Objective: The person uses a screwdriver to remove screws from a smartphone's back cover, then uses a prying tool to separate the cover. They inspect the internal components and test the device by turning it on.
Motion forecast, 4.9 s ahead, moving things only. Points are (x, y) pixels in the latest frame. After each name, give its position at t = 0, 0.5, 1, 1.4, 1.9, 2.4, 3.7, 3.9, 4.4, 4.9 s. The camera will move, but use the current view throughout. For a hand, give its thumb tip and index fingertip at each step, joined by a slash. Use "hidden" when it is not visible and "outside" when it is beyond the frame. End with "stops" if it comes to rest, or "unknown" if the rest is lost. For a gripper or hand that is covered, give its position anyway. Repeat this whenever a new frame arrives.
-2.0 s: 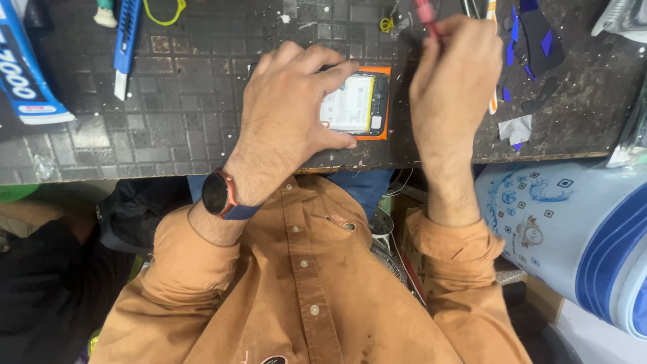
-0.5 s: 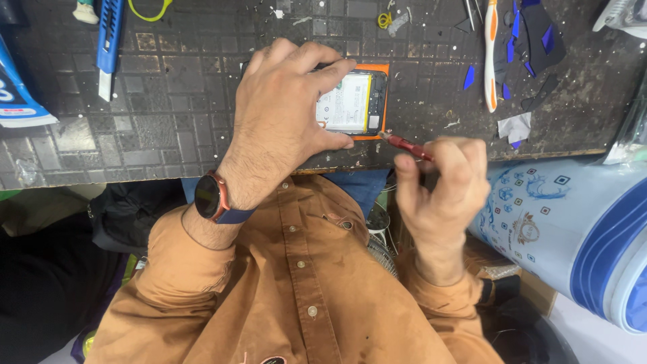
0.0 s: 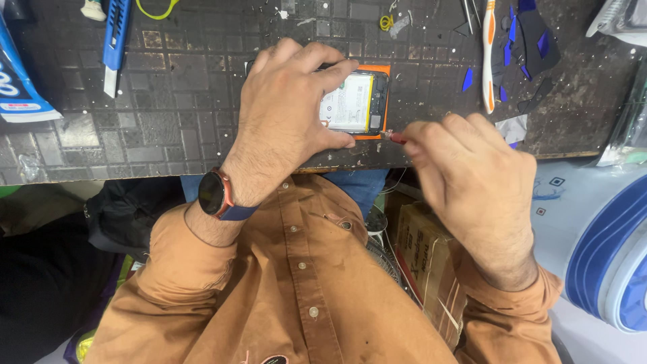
red precision screwdriver: (402, 140) (414, 141) (404, 139) (403, 138) (412, 141) (406, 139) (415, 145) (427, 135) (442, 134) (443, 136)
right hand: (412, 146)/(412, 138) (413, 138)/(424, 122) (420, 150)/(419, 146) (427, 149)/(413, 142) (415, 152)/(420, 125) (420, 153)/(421, 139) (415, 149)/(437, 140) (408, 132)/(450, 119) (411, 128)/(492, 114) (412, 128)/(482, 120)

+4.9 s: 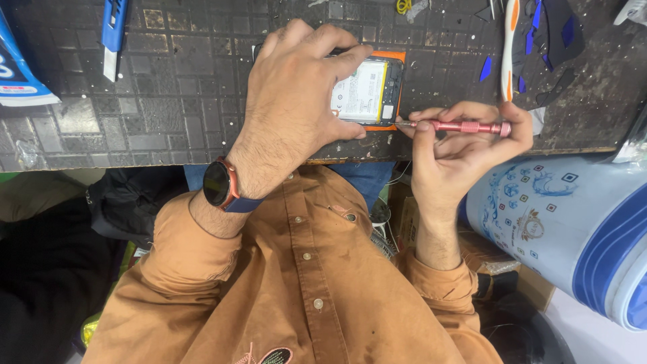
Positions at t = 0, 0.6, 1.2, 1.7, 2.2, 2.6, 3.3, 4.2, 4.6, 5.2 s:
red precision screwdriver: (457, 126) (440, 134) (415, 130) (415, 132) (410, 133) (427, 132) (422, 129) (378, 138) (428, 118) (437, 119)
right hand: (424, 118)/(500, 110) (407, 126)/(462, 131) (422, 144)/(428, 134) (432, 127)/(433, 123) (431, 136)/(423, 129) (435, 133)/(447, 119) (395, 123)/(401, 111) (379, 135)/(389, 125) (412, 124)/(416, 111) (423, 116)/(492, 90)

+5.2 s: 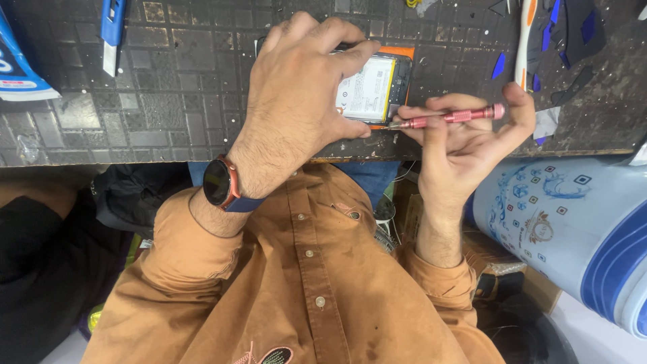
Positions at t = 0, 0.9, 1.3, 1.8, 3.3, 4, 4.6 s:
red precision screwdriver: (448, 118) (455, 117) (460, 119) (459, 117) (395, 137) (410, 142) (406, 137)
right hand: (434, 115)/(508, 90) (433, 109)/(500, 84) (435, 110)/(502, 93) (434, 109)/(501, 90) (414, 148)/(408, 142) (427, 152)/(434, 138) (424, 150)/(431, 141)

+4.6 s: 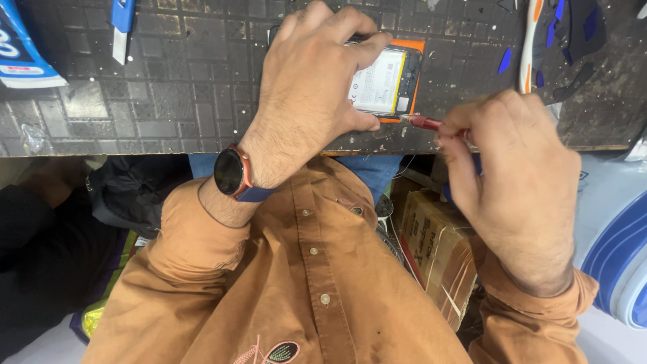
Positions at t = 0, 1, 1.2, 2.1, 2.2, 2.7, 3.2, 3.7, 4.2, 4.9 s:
red precision screwdriver: (428, 123) (438, 128) (431, 123) hidden hidden hidden hidden hidden hidden (518, 66)
right hand: (444, 137)/(454, 127) (438, 148)/(452, 109) (448, 120)/(460, 94) (406, 122)/(410, 110) (403, 122)/(408, 113) (402, 120)/(415, 125) (401, 117)/(415, 125) (405, 122)/(414, 113) (501, 82)/(482, 98) (544, 68)/(563, 65)

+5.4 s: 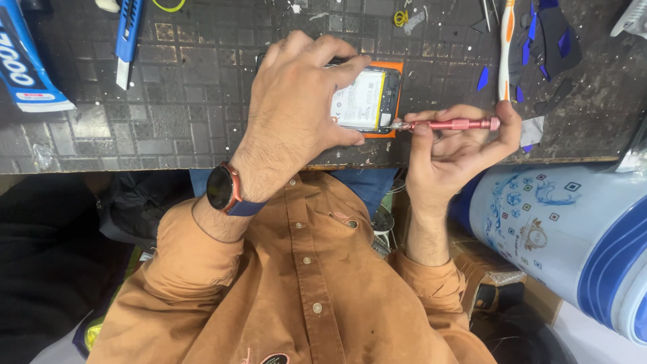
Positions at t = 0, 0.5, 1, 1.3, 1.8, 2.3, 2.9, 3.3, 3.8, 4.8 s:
red precision screwdriver: (448, 124) (445, 129) (404, 145) (413, 148) (412, 146) hidden hidden hidden (438, 122) (457, 77)
opened smartphone with exposed battery: (340, 97) (338, 98) (339, 99) (338, 96) (342, 97) (321, 114) (338, 86) (356, 76) (362, 81) (352, 63)
left hand: (356, 140)/(366, 61) (355, 141)/(364, 62) (355, 140)/(364, 63) (353, 140)/(363, 64) (355, 142)/(367, 64) (332, 163)/(340, 84) (339, 127)/(354, 54) (364, 130)/(381, 39) (368, 133)/(384, 49) (387, 109)/(392, 94)
right hand: (420, 120)/(502, 110) (418, 126)/(492, 114) (411, 146)/(423, 149) (423, 160)/(430, 135) (406, 168)/(408, 135) (376, 178)/(377, 146) (390, 99)/(392, 76) (434, 138)/(419, 104) (433, 138)/(451, 99) (435, 85)/(483, 49)

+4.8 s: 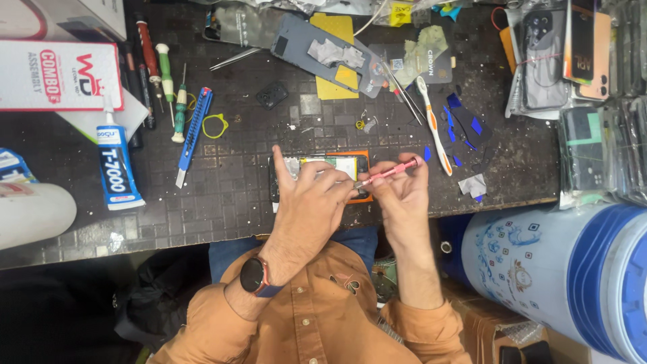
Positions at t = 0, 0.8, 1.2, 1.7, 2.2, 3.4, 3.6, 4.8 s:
red precision screwdriver: (390, 172) (412, 188) (410, 191) (409, 188) (419, 186) (412, 187) (409, 185) (438, 196)
opened smartphone with exposed battery: (321, 174) (324, 176) (320, 176) (319, 175) (320, 174) (310, 175) (306, 173) (329, 188)
left hand: (349, 197)/(350, 188) (305, 143)/(293, 117) (359, 200)/(357, 189) (361, 204)/(361, 197) (362, 202)/(359, 198) (362, 206)/(355, 194) (361, 198)/(351, 192) (351, 209)/(333, 180)
right hand: (378, 179)/(401, 154) (393, 189)/(446, 168) (387, 191)/(444, 171) (391, 188)/(442, 167) (402, 184)/(450, 166) (396, 188)/(447, 173) (392, 183)/(444, 172) (414, 201)/(477, 187)

